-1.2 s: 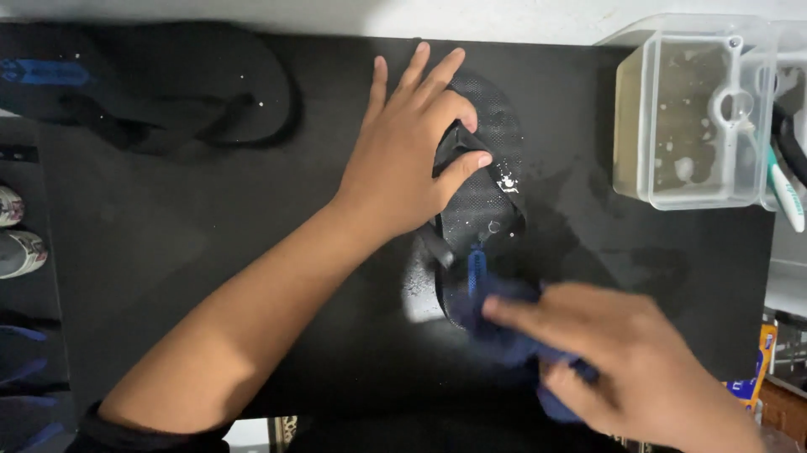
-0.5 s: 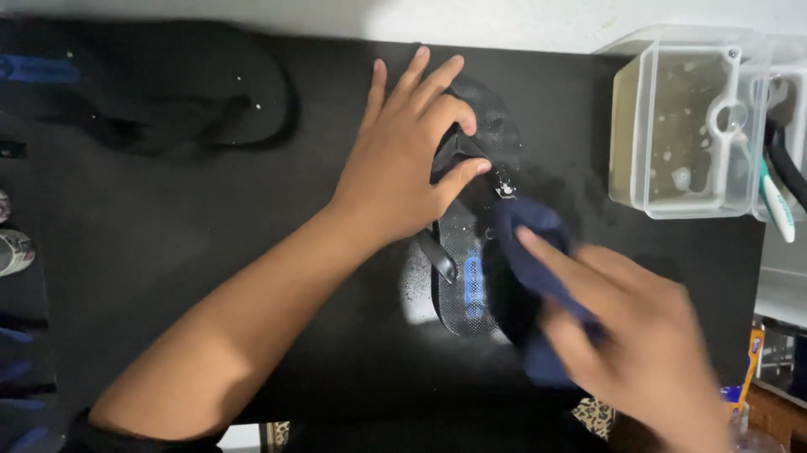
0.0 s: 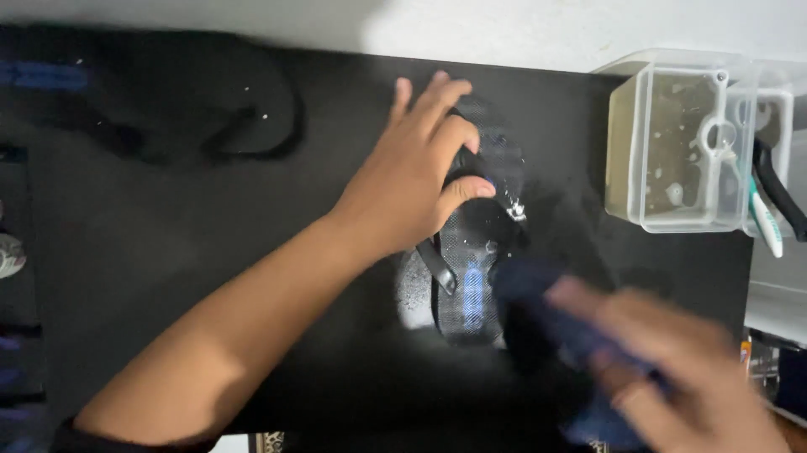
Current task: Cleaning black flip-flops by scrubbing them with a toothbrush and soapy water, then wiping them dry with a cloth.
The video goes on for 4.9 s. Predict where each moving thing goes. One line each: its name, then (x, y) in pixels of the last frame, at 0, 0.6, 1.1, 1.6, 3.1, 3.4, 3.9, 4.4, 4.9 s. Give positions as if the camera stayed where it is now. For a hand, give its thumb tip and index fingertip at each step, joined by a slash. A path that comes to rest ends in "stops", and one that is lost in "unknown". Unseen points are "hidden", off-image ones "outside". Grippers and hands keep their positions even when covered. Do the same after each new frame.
black flip-flop: (477, 224) (471, 249) (514, 287) (499, 238) (458, 222) (453, 222) (460, 215) stops
dark blue cloth: (574, 346) (556, 334) (574, 377) (529, 308) (468, 294) (471, 345) (443, 284) (469, 378) (488, 237)
left hand: (492, 188)/(466, 155) (499, 225)/(501, 144) (518, 290)/(540, 196) (485, 197)/(515, 148) (424, 117)/(447, 117) (426, 115)/(450, 118) (436, 120)/(450, 128) (433, 111)/(446, 130) (427, 110)/(445, 121)
right hand: (598, 357)/(555, 294) (546, 328)/(516, 303) (550, 323)/(529, 313) (548, 276)/(523, 235) (451, 325)/(413, 307) (460, 394)/(426, 379) (392, 333)/(374, 321) (475, 426)/(436, 431) (478, 296)/(428, 258)

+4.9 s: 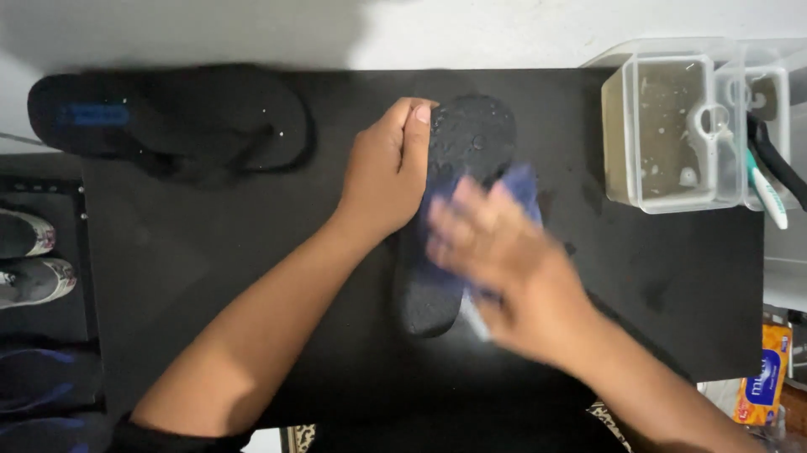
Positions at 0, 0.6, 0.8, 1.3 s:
black flip-flop: (454, 208) (409, 201) (422, 209) (401, 203)
dark blue cloth: (485, 226) (648, 294) (621, 283) (622, 281)
left hand: (421, 113)/(439, 122) (392, 85)/(423, 106) (317, 77)/(441, 118) (392, 119)/(386, 137)
right hand: (480, 283)/(429, 248) (633, 341)/(612, 289) (586, 331)/(588, 278) (590, 310)/(596, 279)

